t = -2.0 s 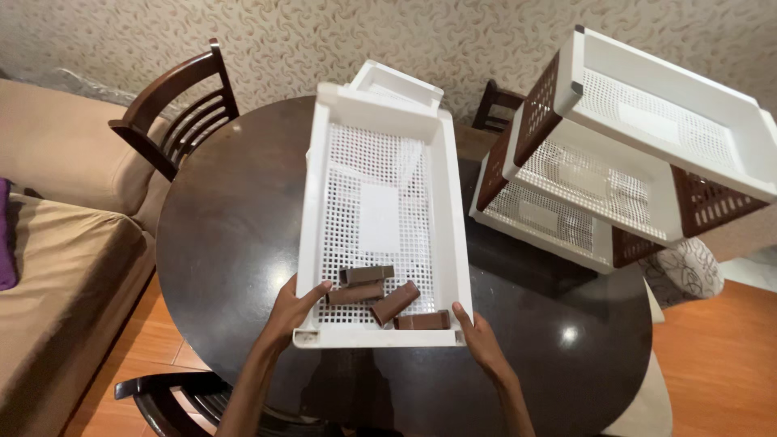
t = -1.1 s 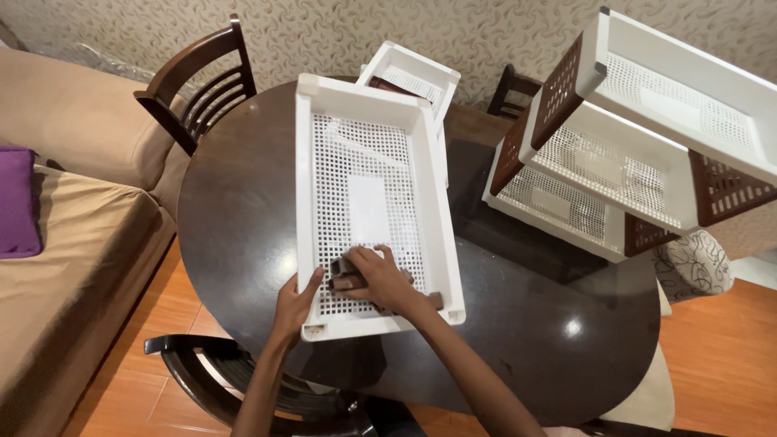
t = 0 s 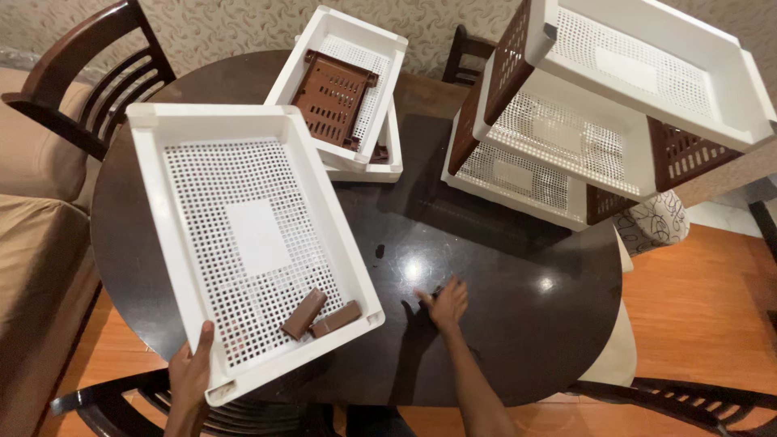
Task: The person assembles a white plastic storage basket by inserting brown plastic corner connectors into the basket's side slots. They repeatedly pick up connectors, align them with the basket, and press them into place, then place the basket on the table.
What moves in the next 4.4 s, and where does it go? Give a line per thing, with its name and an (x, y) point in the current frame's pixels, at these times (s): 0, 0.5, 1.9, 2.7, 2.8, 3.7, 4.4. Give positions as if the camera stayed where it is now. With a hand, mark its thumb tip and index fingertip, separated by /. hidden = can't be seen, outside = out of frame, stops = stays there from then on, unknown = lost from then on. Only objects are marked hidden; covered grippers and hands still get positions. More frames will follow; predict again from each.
white perforated plastic basket: (256, 240) (280, 223) (280, 243) (276, 242) (268, 241) (265, 261) (244, 222)
dark brown plastic corner connector: (439, 294) (447, 309) stops
brown plastic corner connector: (427, 301) (436, 317) stops
brown plastic corner connector: (305, 313) (305, 313) (394, 286) (401, 295) stops
brown plastic corner connector: (335, 319) (335, 319) (335, 319) (336, 314) (380, 279) (397, 337) (397, 337)
left hand: (210, 327)/(221, 340) (235, 311)/(246, 314) (237, 325)/(245, 330) (237, 321)/(243, 328) (228, 321)/(236, 327) (201, 333)/(223, 330) (138, 274)/(194, 283)
right hand: (420, 291)/(451, 275) (340, 313)/(318, 279) (392, 270)/(398, 263) (323, 311)/(337, 313) (380, 276)/(379, 279) (372, 291)/(414, 255) (401, 138)/(355, 139)

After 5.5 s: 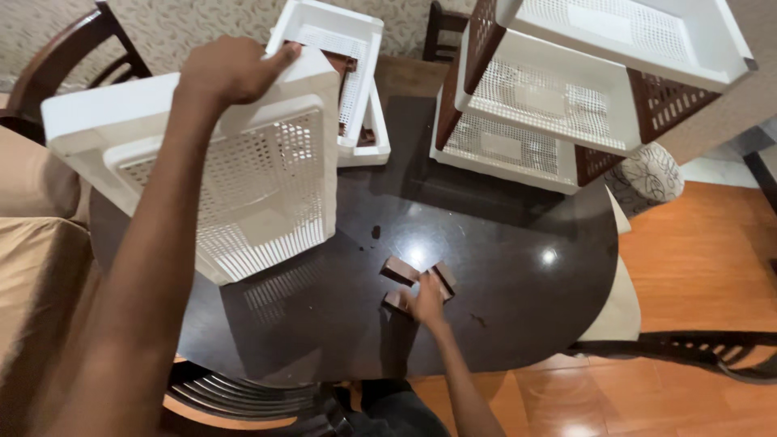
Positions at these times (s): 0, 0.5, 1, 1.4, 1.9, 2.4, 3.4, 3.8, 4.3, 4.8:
white perforated plastic basket: (225, 170) (228, 170) (228, 176) (231, 175) (225, 181) (224, 179) (224, 183) stops
brown plastic corner connector: (399, 303) (398, 260) (454, 275) (382, 207) (264, 118) (257, 109) (277, 143) (254, 124) (268, 122) (203, 162)
left hand: (294, 51)/(257, 78) (299, 48)/(260, 77) (295, 44)/(263, 70) (294, 47)/(260, 77) (284, 58)/(277, 67) (284, 64)/(285, 68) stops
right hand: (403, 284)/(414, 274) (404, 260)/(400, 252) (490, 253)/(431, 249) (382, 205)/(387, 196) (302, 129)/(339, 105) (302, 128)/(338, 108) (342, 132)/(327, 145) (327, 112)/(316, 126) (330, 114)/(321, 126) (321, 187)/(356, 158)

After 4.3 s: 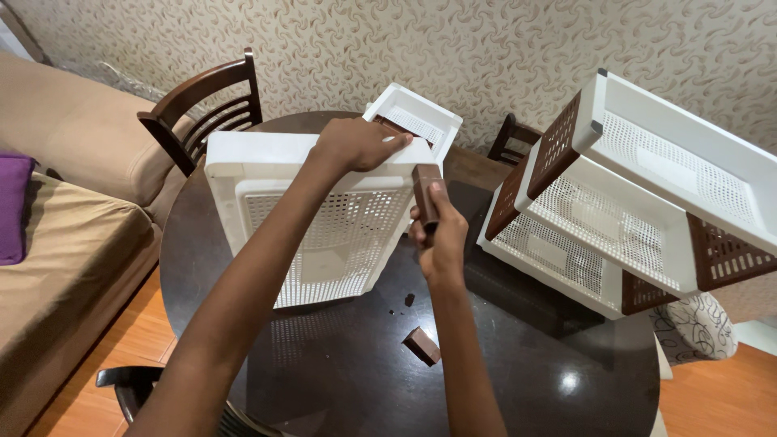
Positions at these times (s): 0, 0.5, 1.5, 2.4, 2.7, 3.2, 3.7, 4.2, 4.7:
brown plastic corner connector: (429, 197) (468, 250) (466, 248) (427, 199) (428, 198) (434, 198) (423, 206) (474, 216) (425, 181)
left hand: (409, 140)/(402, 139) (408, 142)/(400, 141) (408, 138)/(381, 147) (408, 143)/(391, 149) (408, 144)/(394, 145) (409, 145)/(394, 147) (413, 150)/(398, 150) (409, 136)/(405, 137) (408, 135)/(402, 138)
right hand: (436, 186)/(421, 193) (440, 253)/(482, 239) (442, 248)/(491, 221) (422, 183)/(413, 197) (425, 181)/(415, 198) (429, 182)/(420, 197) (418, 192)/(411, 205) (446, 222)/(483, 211) (418, 183)/(442, 175)

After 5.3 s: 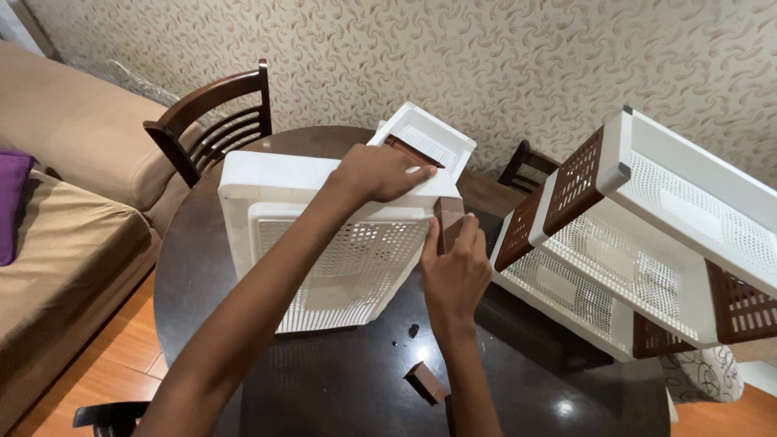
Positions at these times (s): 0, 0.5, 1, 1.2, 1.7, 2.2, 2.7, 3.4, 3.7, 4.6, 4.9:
dark brown plastic corner connector: (468, 411) (468, 411) (468, 411) (468, 411) (468, 411) (480, 402) (533, 390) (553, 419) (531, 429) (487, 436) (477, 423)
brown plastic corner connector: (449, 223) (453, 227) (456, 227) (473, 261) (418, 410) (413, 415) stops
left hand: (431, 172)/(422, 173) (432, 175)/(411, 180) (432, 173)/(421, 165) (434, 171)/(416, 167) (440, 164)/(415, 164) (438, 164)/(405, 169) (441, 162)/(400, 165) (442, 167)/(402, 171) (441, 169)/(402, 173) (441, 172)/(422, 174) (441, 170)/(406, 177)
right hand: (434, 221)/(461, 219) (439, 224)/(467, 216) (439, 224)/(461, 215) (459, 268)/(483, 256) (408, 416)/(428, 406) (476, 406)/(498, 406) (547, 388)/(546, 379) (542, 420)/(553, 380) (556, 413)/(514, 365) (505, 420)/(477, 367) (499, 401)/(462, 364)

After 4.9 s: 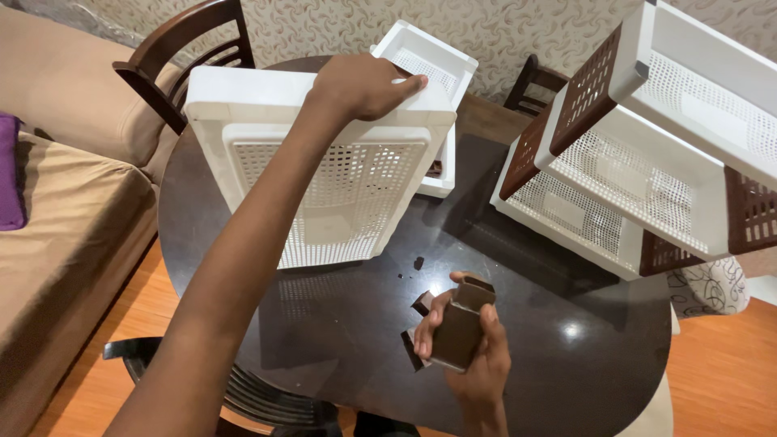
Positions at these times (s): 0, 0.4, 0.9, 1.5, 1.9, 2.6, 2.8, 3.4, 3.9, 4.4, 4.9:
white perforated plastic basket: (323, 168) (325, 165) (345, 164) (364, 165) (365, 165) (427, 164) (415, 174) (367, 194) (368, 197) (366, 200) (359, 198)
dark brown plastic corner connector: (461, 323) (440, 303) (318, 201) (268, 172) (286, 183) (272, 174) (332, 188) (365, 215) (385, 176) (374, 183) (365, 183)
left hand: (421, 81)/(387, 97) (424, 80)/(394, 76) (246, 53)/(270, 84) (249, 104)/(304, 121) (249, 106)/(307, 116) (317, 170)/(349, 185) (313, 117)/(357, 141) (304, 100)/(357, 148) (304, 103)/(360, 143) (298, 101)/(351, 135) (302, 103)/(354, 144)
right hand: (489, 308)/(453, 279) (460, 279)/(427, 268) (327, 188)/(324, 174) (275, 156)/(267, 176) (287, 159)/(283, 187) (291, 147)/(266, 190) (350, 181)/(328, 187) (366, 218)/(371, 186) (380, 180)/(402, 160) (365, 193)/(387, 188) (396, 160)/(394, 172)

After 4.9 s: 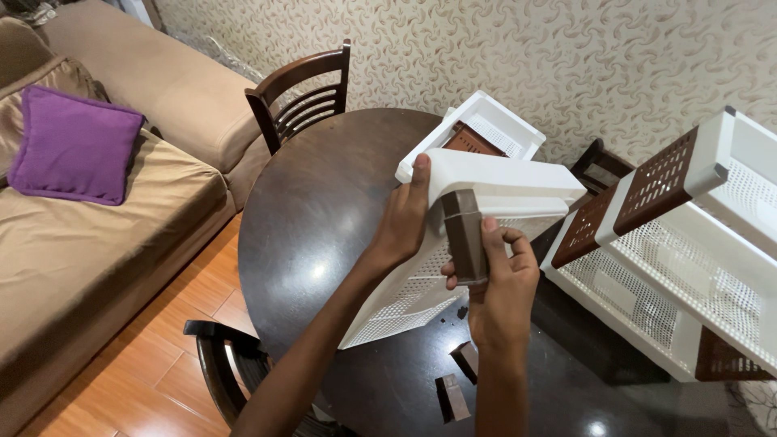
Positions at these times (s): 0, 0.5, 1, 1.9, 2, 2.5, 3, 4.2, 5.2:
white perforated plastic basket: (443, 246) (443, 247) (446, 245) (417, 230) (416, 233) (406, 235) (400, 236) (403, 254) (409, 260)
dark brown plastic corner connector: (465, 237) (478, 241) (479, 257) (497, 271) (505, 277) (513, 289) (534, 238) (527, 236) (540, 248)
left hand: (419, 158)/(444, 196) (411, 165)/(440, 204) (405, 167)/(441, 197) (324, 148)/(334, 134) (320, 149)/(346, 136) (322, 210)/(344, 216) (312, 176)/(341, 186) (486, 171)/(464, 183) (499, 183)/(482, 199)
right hand: (494, 221)/(485, 230) (459, 245)/(503, 221) (461, 261)/(482, 223) (465, 272)/(518, 239) (471, 276)/(535, 243) (482, 287)/(545, 256) (516, 239)/(555, 217) (514, 233)/(534, 218) (618, 225)/(537, 198)

